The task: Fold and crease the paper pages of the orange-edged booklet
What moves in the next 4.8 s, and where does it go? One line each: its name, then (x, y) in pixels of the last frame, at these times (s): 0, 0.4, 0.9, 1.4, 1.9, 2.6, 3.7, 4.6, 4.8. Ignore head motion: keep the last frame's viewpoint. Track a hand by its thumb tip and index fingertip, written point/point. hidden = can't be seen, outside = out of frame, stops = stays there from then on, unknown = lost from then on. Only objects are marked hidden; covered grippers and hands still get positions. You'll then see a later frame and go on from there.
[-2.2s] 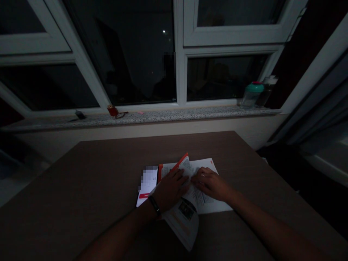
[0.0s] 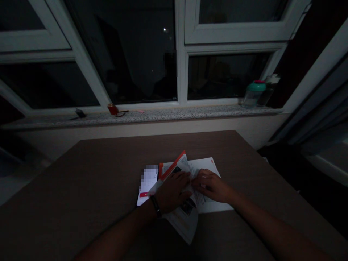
orange-edged printed paper page: (178, 196) (178, 192) (177, 185) (177, 184) (178, 183) (177, 181) (177, 181) (183, 182) (188, 185)
left hand: (191, 193)/(194, 179) (190, 191)/(191, 180) (189, 191)/(190, 177) (191, 192)/(190, 176) (190, 194)/(190, 178) (190, 194)/(191, 177) (190, 195)/(192, 178) (194, 201)/(193, 182) (197, 208)/(196, 185)
right hand: (197, 189)/(192, 186) (196, 187)/(190, 182) (196, 184)/(191, 180) (197, 186)/(191, 182) (198, 181)/(192, 180) (198, 182)/(192, 182) (199, 183)/(194, 182) (199, 182)/(196, 183) (201, 177)/(199, 178)

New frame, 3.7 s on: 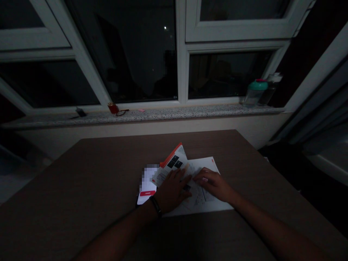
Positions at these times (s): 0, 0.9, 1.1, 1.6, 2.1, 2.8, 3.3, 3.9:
orange-edged printed paper page: (178, 181) (183, 182) (188, 185) (189, 185) (189, 186) (183, 182) (181, 176) (180, 176)
left hand: (190, 194)/(193, 177) (195, 200)/(193, 181) (198, 207)/(197, 184) (200, 211)/(194, 185) (190, 196)/(193, 184) (192, 193)/(189, 176) (188, 189)/(186, 176) (186, 187)/(187, 175)
right hand: (199, 182)/(194, 182) (200, 181)/(197, 182) (202, 176)/(199, 178) (202, 176)/(199, 178) (202, 176)/(199, 178) (200, 183)/(194, 183) (202, 177)/(196, 172) (199, 176)/(194, 170)

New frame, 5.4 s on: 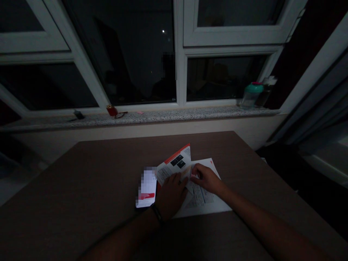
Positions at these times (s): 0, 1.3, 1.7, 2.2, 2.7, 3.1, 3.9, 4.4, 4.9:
right hand: (192, 178)/(195, 176) (195, 177)/(196, 175) (194, 178)/(196, 176) (194, 178)/(196, 177) (194, 180)/(196, 178) (194, 181)/(196, 180) (194, 192)/(195, 189) (194, 185)/(195, 183) (194, 183)/(196, 182)

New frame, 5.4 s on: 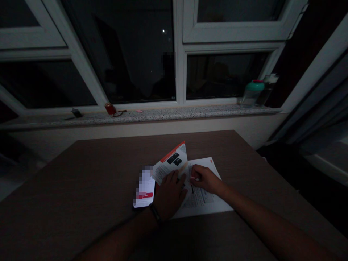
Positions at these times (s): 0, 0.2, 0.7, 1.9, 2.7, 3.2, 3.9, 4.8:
left hand: (184, 189)/(186, 176) (184, 190)/(186, 176) (185, 190)/(186, 176) (187, 192)/(189, 180) (184, 193)/(190, 183) stops
right hand: (193, 180)/(196, 179) (193, 188)/(195, 185) (193, 184)/(195, 182) (194, 190)/(193, 190) (195, 190)/(193, 189) (194, 180)/(194, 180) (194, 176)/(195, 176) (194, 180)/(195, 180)

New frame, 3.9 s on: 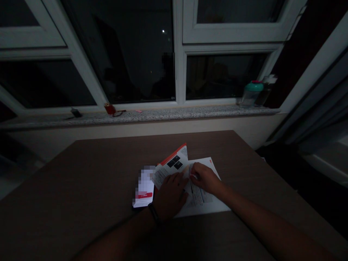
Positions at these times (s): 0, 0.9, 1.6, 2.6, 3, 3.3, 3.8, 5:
orange-edged printed paper page: (173, 178) (174, 177) (173, 187) (174, 187) (173, 189) (173, 191) (173, 192) (173, 195)
right hand: (193, 176)/(194, 176) (194, 180)/(194, 180) (193, 186)/(193, 186) (192, 184)/(192, 186) (194, 175)/(196, 177) (193, 177)/(195, 179) (191, 185)/(191, 187) (193, 178)/(193, 178)

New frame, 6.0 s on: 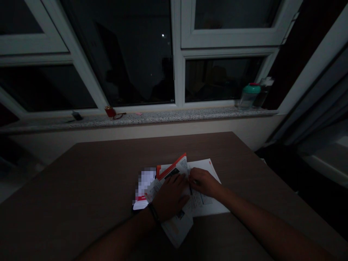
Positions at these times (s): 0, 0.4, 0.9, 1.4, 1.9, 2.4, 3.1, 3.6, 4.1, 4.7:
orange-edged printed paper page: (173, 201) (173, 200) (173, 202) (173, 205) (173, 205) (172, 205) (173, 209) stops
left hand: (187, 197)/(190, 181) (188, 197)/(190, 181) (188, 199)/(191, 183) (187, 195)/(190, 183) (187, 196)/(191, 181) (187, 192)/(191, 181) (189, 194)/(191, 181) (188, 197)/(191, 183) (191, 197)/(192, 181) (186, 189)/(190, 184)

